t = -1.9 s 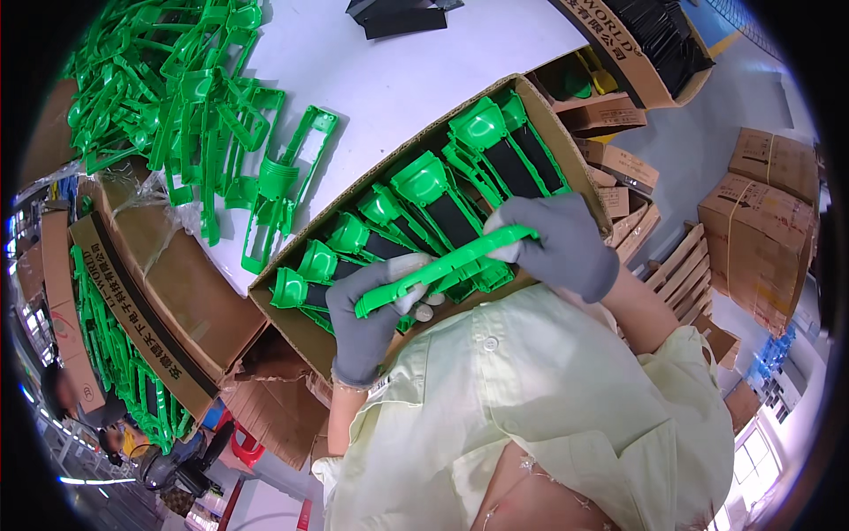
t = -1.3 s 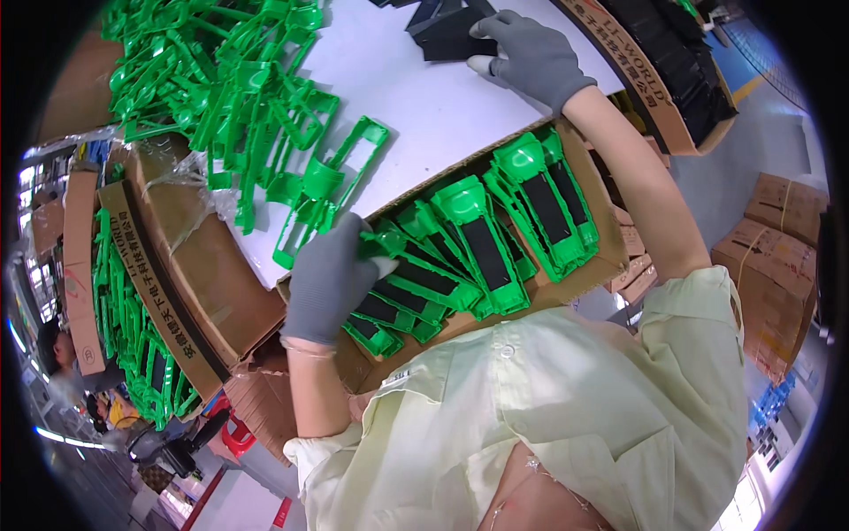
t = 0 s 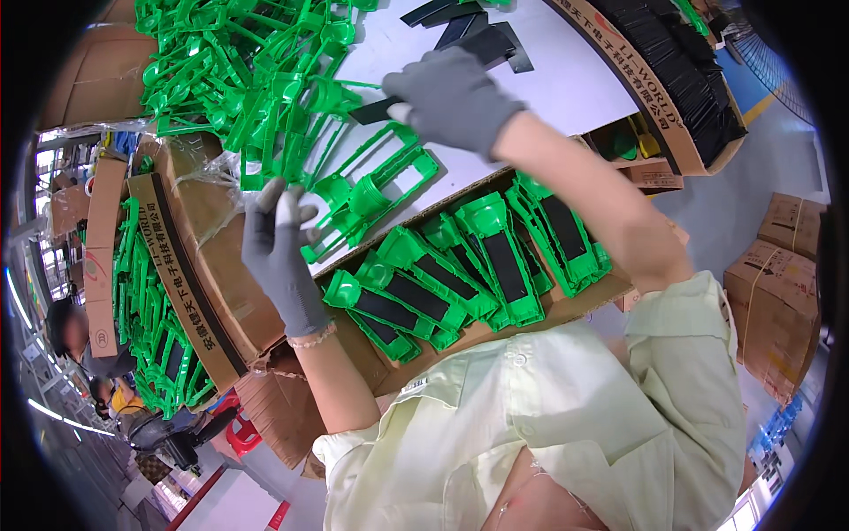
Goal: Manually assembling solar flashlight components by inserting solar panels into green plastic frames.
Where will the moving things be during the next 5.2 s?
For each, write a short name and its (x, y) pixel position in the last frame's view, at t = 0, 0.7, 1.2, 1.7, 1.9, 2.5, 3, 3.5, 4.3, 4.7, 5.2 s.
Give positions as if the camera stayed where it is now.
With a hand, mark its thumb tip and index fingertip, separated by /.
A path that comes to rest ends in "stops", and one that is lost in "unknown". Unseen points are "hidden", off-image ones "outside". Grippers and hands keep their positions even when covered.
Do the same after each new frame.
green plastic frame: (302, 143) (475, 215) (483, 223) (485, 223) (488, 258) (503, 288) (510, 258) (510, 258) (510, 258) (510, 258) hidden
black solar panel: (385, 109) (503, 216) (504, 230) (503, 232) (508, 261) (514, 262) (518, 262) (518, 262) (518, 262) (518, 262) hidden
green plastic frame: (342, 222) (342, 222) (342, 222) (342, 222) (342, 222) (342, 222) (342, 222) (323, 216) (430, 204) (462, 215) (470, 269)
black solar panel: hidden hidden hidden hidden hidden hidden hidden (469, 60) (468, 218) (479, 219) (511, 242)
left hand: (287, 196)/(277, 180) (430, 231)/(440, 208) (444, 248)/(453, 225) (463, 253)/(463, 231) (459, 277)/(461, 255) (487, 286)/(485, 277) (463, 223)/(434, 196) (360, 206)/(323, 187) (392, 255)/(391, 224) (429, 251)/(429, 226) (452, 280)/(454, 257)
right hand: (395, 115)/(399, 97) (536, 211)/(528, 200) (532, 217)/(534, 205) (525, 231)/(530, 202) (545, 230)/(555, 190) (545, 289)/(560, 278) (512, 89)/(507, 60) (484, 72)/(471, 48) (508, 198)/(493, 186) (503, 207)/(509, 197) (522, 254)/(527, 232)

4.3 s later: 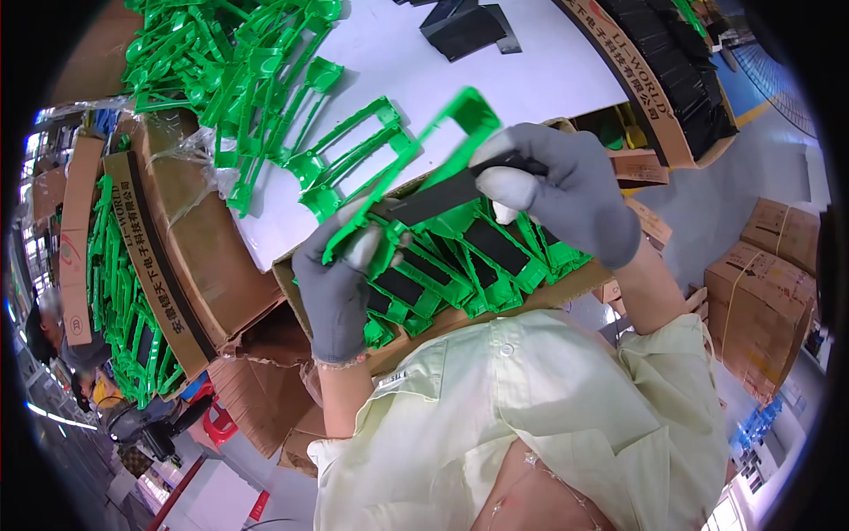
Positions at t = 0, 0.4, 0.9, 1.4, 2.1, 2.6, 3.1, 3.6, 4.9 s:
green plastic frame: (409, 179) (443, 191) (453, 247) (519, 230) (527, 227) stops
black solar panel: (448, 195) (461, 198) (495, 223) (522, 244) (528, 236) stops
green plastic frame: (358, 175) (358, 175) (358, 175) (358, 175) (371, 164) (430, 166) (458, 174) (450, 184) (448, 167)
black solar panel: hidden hidden hidden hidden (454, 31) (476, 155) (481, 181) (473, 184) (520, 163)
left hand: (366, 232)/(367, 199) (405, 229)/(407, 204) (429, 261)/(432, 237) (502, 210)/(490, 142) (331, 196)/(309, 202) (386, 210)/(387, 182) (409, 218)/(412, 191) (432, 215)/(433, 192) (419, 196)/(418, 173)
right hand: (492, 174)/(477, 162) (486, 185)/(493, 176) (504, 236)/(510, 214) (572, 254)/(587, 223) (472, 51)/(464, 31) (496, 154)/(487, 136) (498, 175)/(491, 157) (488, 185)/(494, 144) (545, 169)/(567, 173)

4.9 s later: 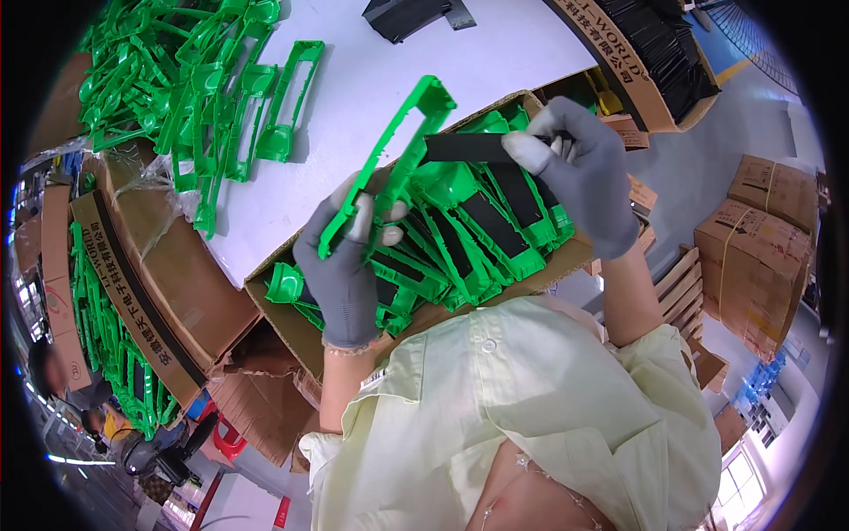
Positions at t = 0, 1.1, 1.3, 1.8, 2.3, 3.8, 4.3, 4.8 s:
green plastic frame: (391, 166) (432, 178) (435, 180) (428, 193) (464, 253) (503, 219) stops
black solar panel: (475, 147) (477, 183) (464, 181) (452, 192) hidden (503, 229) stops
green plastic frame: (291, 101) (291, 101) (291, 101) (291, 101) (291, 101) (389, 149) (411, 178) (404, 219)
black solar panel: hidden hidden hidden hidden hidden (431, 135) (436, 174) (425, 213)
left hand: (372, 197)/(370, 171) (385, 212)/(396, 183) (393, 212)/(404, 187) (412, 220)/(411, 196) (442, 255)/(428, 222) (347, 205)/(358, 169) (397, 217)/(398, 189) (381, 245)/(381, 217)
right hand: (507, 149)/(532, 151) (511, 167)/(508, 157) (501, 167)/(498, 152) (489, 170)/(503, 151) (512, 254)/(528, 240) (455, 117)/(442, 99) (457, 165)/(458, 133) (455, 200)/(457, 154)

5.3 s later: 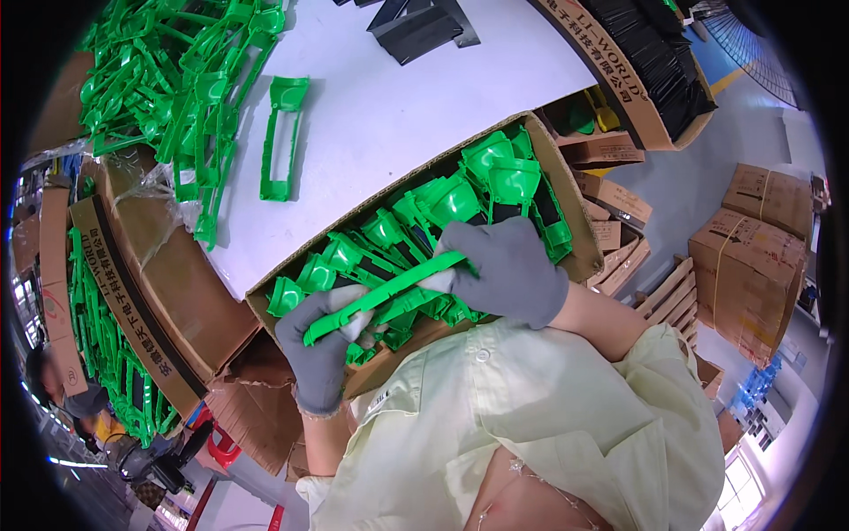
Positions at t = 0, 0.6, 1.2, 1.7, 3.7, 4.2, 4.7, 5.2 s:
green plastic frame: (385, 299) (361, 293) (348, 306) stops
black solar panel: (401, 272) (374, 300) (363, 306) stops
green plastic frame: (283, 138) (283, 138) (276, 133) (320, 172) (389, 274) (389, 274) (389, 274) hidden
black solar panel: hidden hidden (446, 33) (434, 190) hidden hidden hidden hidden
green plastic frame: hidden hidden hidden hidden hidden (210, 93) (355, 169) (399, 184)
black solar panel: (462, 25) (462, 25) (462, 25) (462, 25) (476, 39) (514, 87) (415, 169) (424, 190)
green plastic frame: hidden hidden hidden hidden (217, 158) (236, 203) stops
left hand: (365, 309)/(361, 290) (338, 285)/(306, 255) (267, 114)/(290, 86) (298, 221)/(296, 194) (233, 168)/(208, 146) (214, 110)/(189, 86) (309, 206)/(308, 174) (366, 232)/(368, 201)
right hand: (431, 276)/(451, 251) (426, 47)/(412, 26) (435, 65)/(436, 36) (469, 166)/(454, 147) (473, 54)/outside (499, 57)/(500, 54) (468, 141)/(454, 124) (462, 170)/(456, 152)

